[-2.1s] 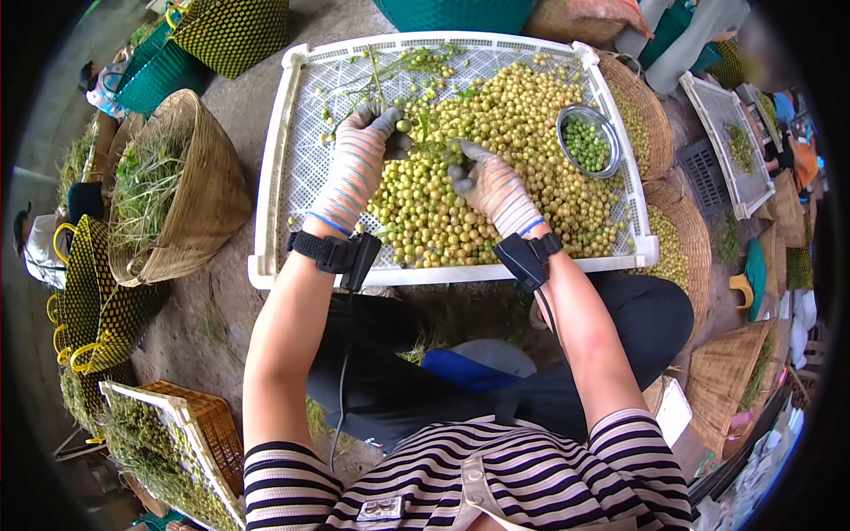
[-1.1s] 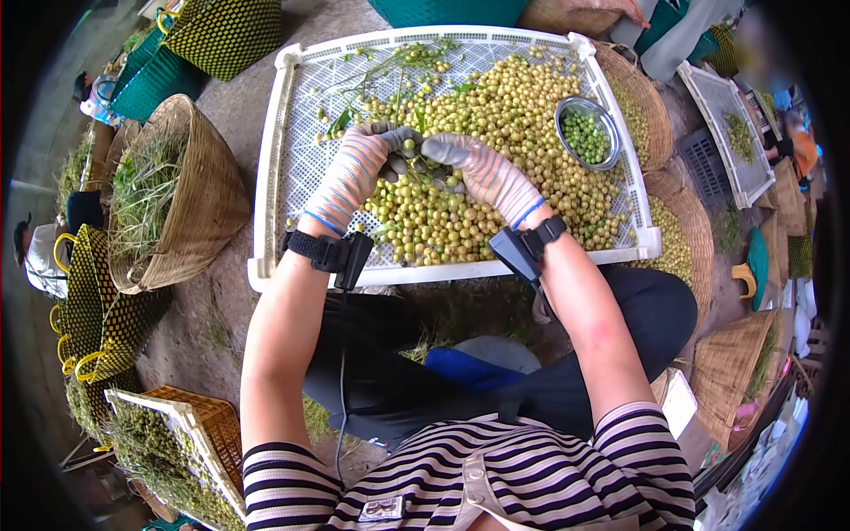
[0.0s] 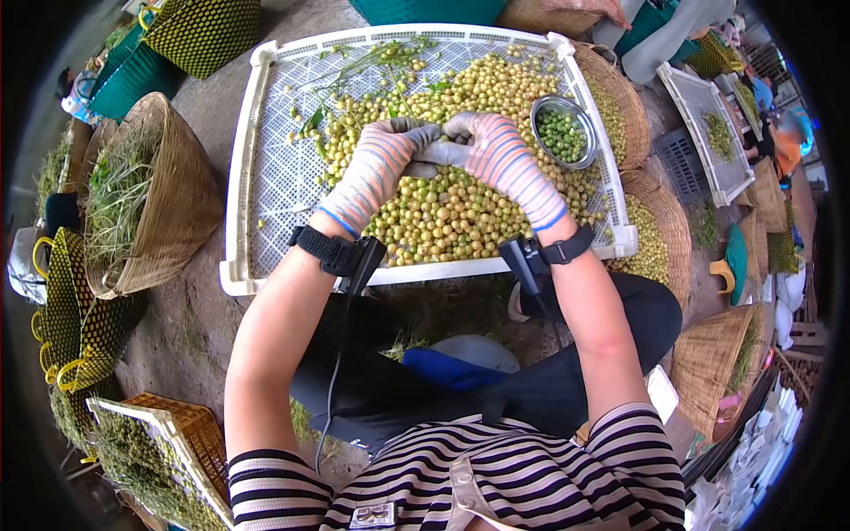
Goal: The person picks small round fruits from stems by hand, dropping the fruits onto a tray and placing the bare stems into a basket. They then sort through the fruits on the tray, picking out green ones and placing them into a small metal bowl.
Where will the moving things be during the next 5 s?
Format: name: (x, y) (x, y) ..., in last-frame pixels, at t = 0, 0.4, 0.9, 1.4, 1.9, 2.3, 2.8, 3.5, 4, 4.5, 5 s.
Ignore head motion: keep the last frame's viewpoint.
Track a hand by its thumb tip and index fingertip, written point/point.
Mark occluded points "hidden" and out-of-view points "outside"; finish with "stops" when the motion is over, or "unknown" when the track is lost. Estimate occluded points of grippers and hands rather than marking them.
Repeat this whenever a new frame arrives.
thin green fruit stem: (425, 143) (432, 146) (428, 161) (428, 164) (419, 159) (418, 159) (426, 152) (434, 144) (308, 121) hidden hidden
sparse branching fruit stem: (335, 82) (335, 82) (335, 82) (335, 82) (335, 82) (335, 82) (335, 82) (335, 82) (327, 85) (320, 89) (319, 92)
left hand: (433, 127)/(435, 131) (429, 123)/(437, 128) (433, 130)/(431, 134) (433, 133)/(431, 137) (422, 126)/(420, 129) (418, 125)/(417, 128) (424, 126)/(426, 127) (419, 119)/(426, 118) (321, 110)/(333, 111) (268, 380)/(257, 356) (299, 105)/(297, 109)
right hand: (436, 151)/(448, 138) (455, 166)/(450, 126) (440, 187)/(430, 196) (435, 200)/(420, 200) (440, 192)/(432, 214) (452, 185)/(444, 204) (482, 146)/(481, 152) (469, 159)/(461, 146) (539, 145)/(545, 142) (329, 109)/(345, 97) (332, 99)/(334, 86)

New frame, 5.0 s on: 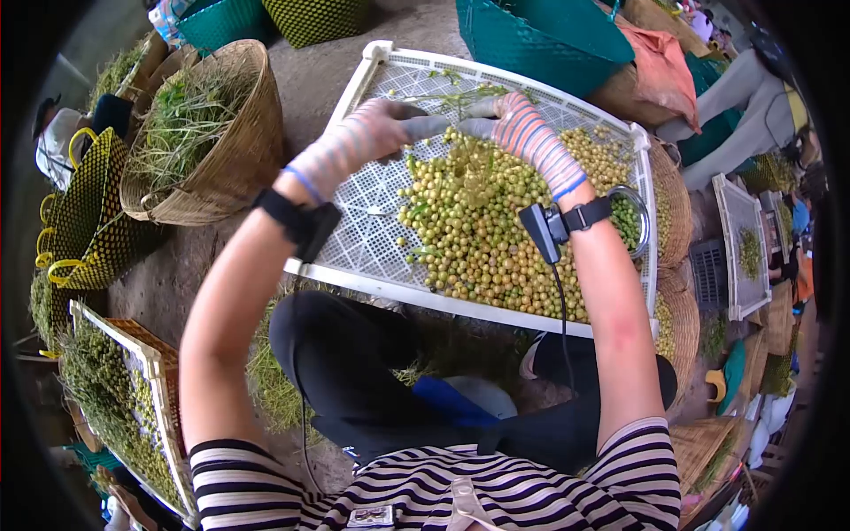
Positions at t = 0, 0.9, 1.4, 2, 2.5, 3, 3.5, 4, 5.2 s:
sparse branching fruit stem: (458, 119) (463, 147) (458, 141) (447, 139) (427, 118) (436, 114) (416, 111) (263, 131) hidden
leafy fruit branch with woody stalk: (494, 93) (494, 93) (494, 93) (494, 93) (494, 93) (494, 93) (494, 93) (494, 93) (507, 196)
left hand: (445, 126)/(428, 125) (459, 143)/(449, 142) (464, 124)/(456, 128) (433, 117)/(427, 119) (414, 102)/(411, 102) (416, 101)/(425, 107) (384, 90)/(399, 100) (249, 95)/(260, 110) (437, 216)/(435, 209)
right hand: (462, 130)/(463, 116) (455, 173)/(470, 174) (460, 165)/(459, 131) (459, 166)/(479, 161) (508, 185)/(517, 170) (437, 169)/(427, 156) (482, 179)/(459, 175) (516, 145)/(512, 127) (514, 165)/(508, 146)

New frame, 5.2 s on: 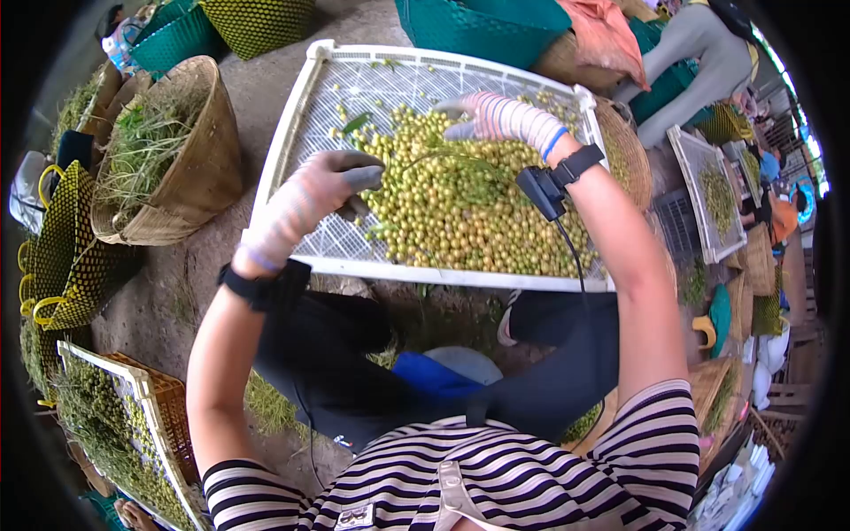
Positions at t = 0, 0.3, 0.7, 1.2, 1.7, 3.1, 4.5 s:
leafy fruit branch with woody stalk: (458, 170) (447, 212) (440, 191) (445, 187) (459, 172) (466, 181) (445, 189)
left hand: (377, 175)/(377, 174) (426, 209)/(419, 222) (415, 165)/(415, 180) (426, 183)/(391, 196) (486, 145)/(486, 150) (501, 132)/(507, 136) (500, 143)/(500, 145)
right hand: (451, 129)/(444, 114) (483, 166)/(477, 158) (463, 165)/(465, 158) (528, 138)/(521, 139) (514, 177)/(501, 170) (538, 169)/(529, 147) (499, 214)/(496, 218)

